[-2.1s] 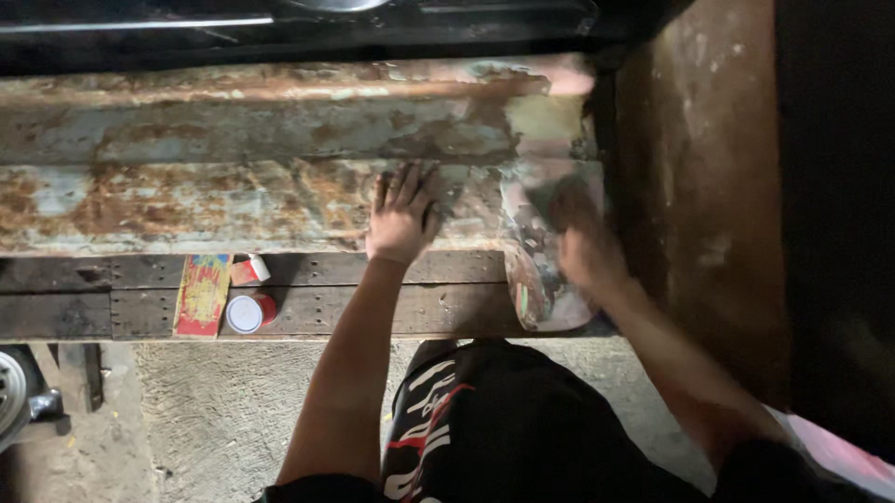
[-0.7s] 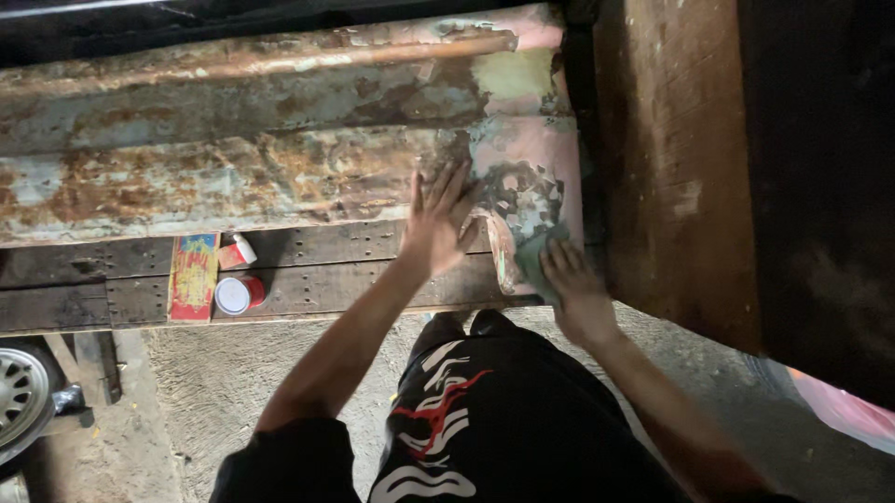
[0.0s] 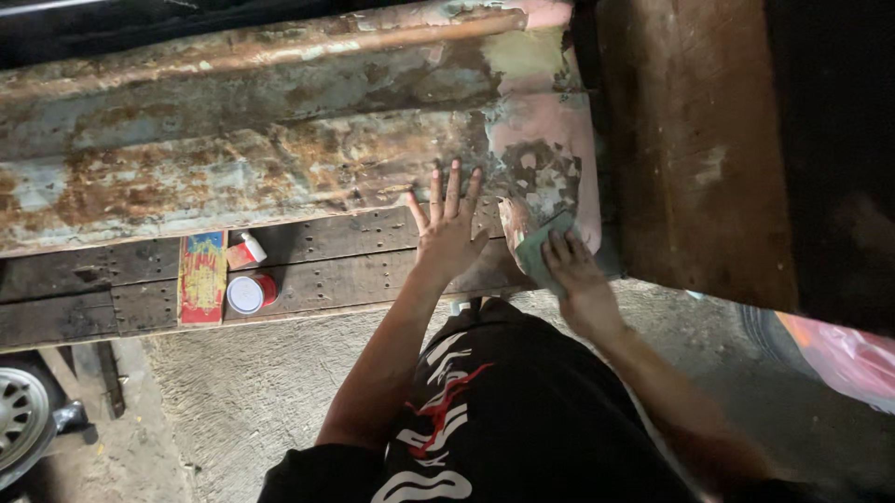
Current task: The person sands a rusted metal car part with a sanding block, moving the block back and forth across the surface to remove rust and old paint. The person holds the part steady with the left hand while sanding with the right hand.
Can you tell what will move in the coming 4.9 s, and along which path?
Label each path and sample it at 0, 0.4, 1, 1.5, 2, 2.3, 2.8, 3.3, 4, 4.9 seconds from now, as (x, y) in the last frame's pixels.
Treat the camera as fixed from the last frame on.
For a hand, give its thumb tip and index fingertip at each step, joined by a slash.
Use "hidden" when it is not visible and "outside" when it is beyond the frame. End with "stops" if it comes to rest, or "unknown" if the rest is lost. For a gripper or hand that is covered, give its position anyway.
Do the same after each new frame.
green sandpaper pad: (543, 249) (554, 236) (543, 241) (551, 222) (555, 201) (565, 165) (553, 214) (554, 238) (543, 253) (571, 208)
right hand: (560, 263)/(546, 226) (564, 258)/(558, 233) (552, 256)/(544, 227) (555, 243)/(547, 212) (564, 249)/(562, 200) (564, 230)/(566, 186) (566, 238)/(557, 195) (569, 251)/(560, 219) (559, 237)/(548, 214) (567, 254)/(561, 224)

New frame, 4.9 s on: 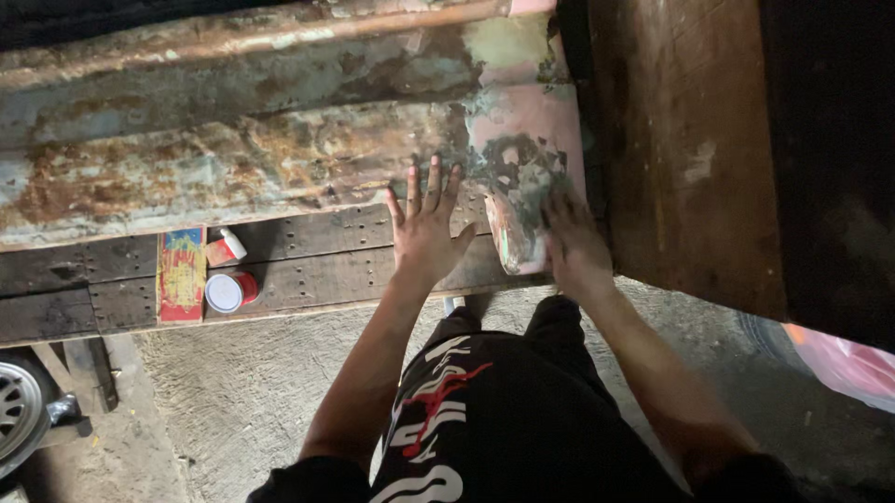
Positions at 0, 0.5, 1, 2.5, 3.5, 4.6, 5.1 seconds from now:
green sandpaper pad: (550, 203) (533, 244) (546, 215) (514, 255) (529, 246) (528, 236) (545, 242)
left hand: (476, 228)/(456, 166) (514, 217)/(494, 154) (509, 217)/(489, 156) (475, 185)/(456, 129) (476, 194)/(460, 140) (488, 206)/(470, 137) (496, 236)/(504, 171)
right hand: (546, 251)/(540, 220) (547, 268)/(536, 228) (545, 251)/(537, 219) (538, 262)/(517, 248) (528, 258)/(524, 229) (536, 259)/(536, 224) (532, 269)/(541, 235)

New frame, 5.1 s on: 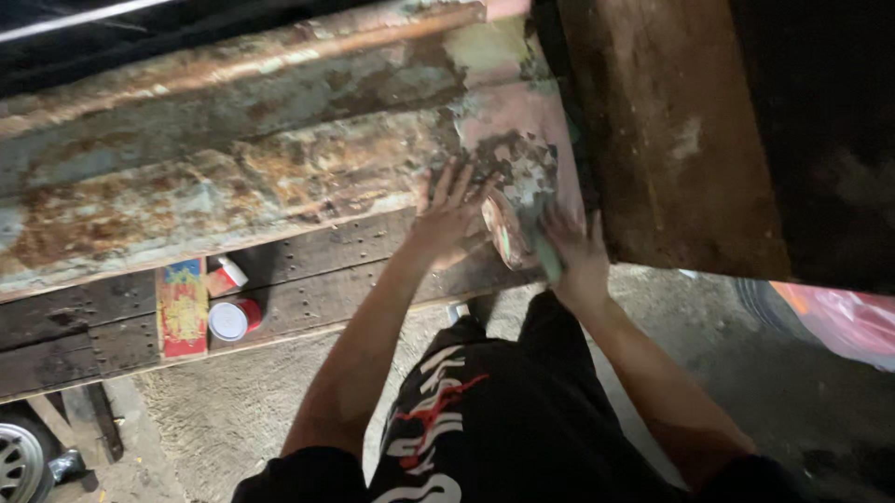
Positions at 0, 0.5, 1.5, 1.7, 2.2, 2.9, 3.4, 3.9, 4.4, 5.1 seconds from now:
green sandpaper pad: (544, 239) (529, 262) (544, 235) (521, 257) (527, 229) (514, 236) (516, 257) (523, 222) (526, 181) (529, 171)
left hand: (495, 238)/(497, 174) (483, 235)/(496, 172) (476, 234)/(497, 169) (474, 234)/(498, 171) (474, 233)/(495, 171) (471, 232)/(495, 170) stops
right hand: (534, 267)/(539, 232) (534, 262)/(530, 232) (535, 263)/(543, 222) (536, 253)/(530, 225) (542, 245)/(537, 212) (541, 243)/(530, 208) (529, 255)/(520, 221) (541, 253)/(531, 213) (541, 217)/(534, 181) (542, 198)/(539, 162)

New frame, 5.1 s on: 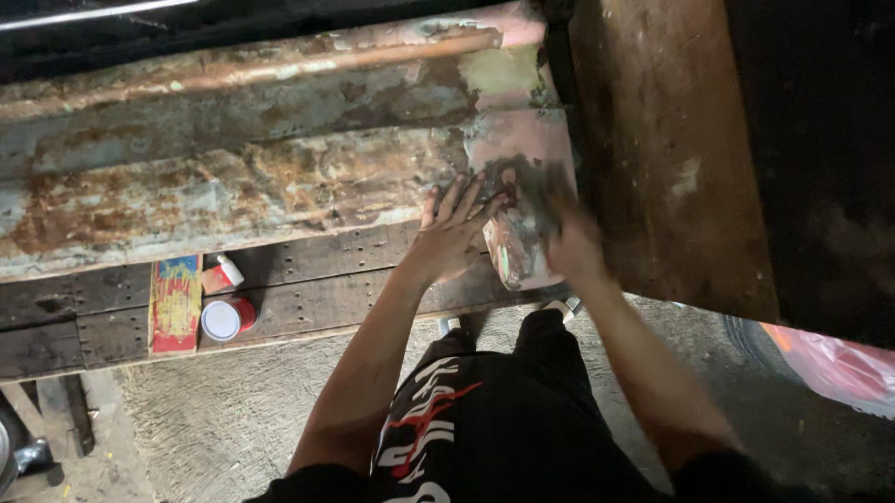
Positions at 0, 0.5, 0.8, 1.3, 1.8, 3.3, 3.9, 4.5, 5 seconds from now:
green sandpaper pad: (537, 191) (541, 183) (527, 223) (543, 242) (532, 256) (542, 253) (527, 227) (525, 229) (518, 223)
left hand: (472, 251)/(502, 196) (474, 253)/(504, 195) (472, 252)/(500, 196) (478, 254)/(502, 194) (474, 250)/(500, 191) (478, 241)/(465, 172) stops
right hand: (548, 218)/(547, 184) (548, 214)/(549, 179) (540, 256)/(538, 221) (551, 267)/(543, 234) (554, 286)/(533, 242) (538, 267)/(534, 233) (528, 258)/(528, 226) (520, 258)/(522, 225) (510, 248)/(516, 214)

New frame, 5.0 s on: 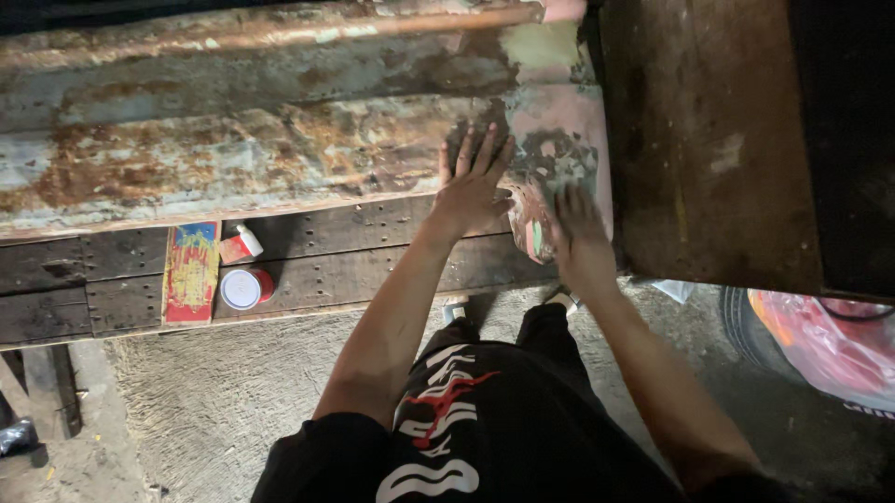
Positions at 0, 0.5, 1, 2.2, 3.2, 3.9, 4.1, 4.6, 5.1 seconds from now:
green sandpaper pad: (564, 197) (574, 176) (573, 186) (589, 179) (561, 140) (560, 159) (564, 157) (550, 130) (559, 130)
left hand: (512, 206)/(511, 138) (511, 207)/(513, 137) (510, 209)/(513, 141) (512, 214)/(516, 142) (512, 215)/(514, 144) (518, 219)/(511, 149) (490, 183)/(481, 116) (474, 167)/(458, 112) (476, 169)/(459, 120)
right hand: (555, 222)/(562, 187) (561, 204)/(565, 173) (569, 212)/(580, 179) (582, 190)/(579, 171) (568, 161)/(562, 138) (569, 170)/(563, 154) (565, 172)/(555, 159) (550, 180)/(560, 148) (559, 170)/(572, 127)

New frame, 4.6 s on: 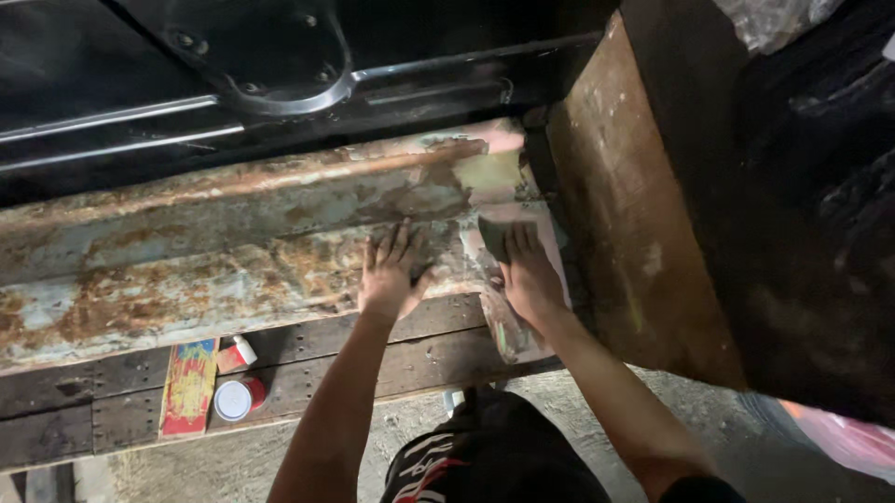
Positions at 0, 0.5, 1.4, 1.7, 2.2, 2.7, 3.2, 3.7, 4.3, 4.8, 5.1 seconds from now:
green sandpaper pad: (501, 238) (506, 239) (505, 256) (500, 299) (504, 291) (502, 278) (499, 274) (507, 251) (496, 248) (495, 269) (486, 244)
right hand: (504, 280)/(511, 252) (509, 273)/(517, 236) (508, 287)/(516, 246) (508, 316)/(508, 273) (506, 304)/(512, 263) (511, 310)/(510, 265) (510, 293)/(510, 258) (516, 278)/(512, 250) (513, 282)/(504, 251) (507, 298)/(496, 257) (509, 279)/(494, 248)

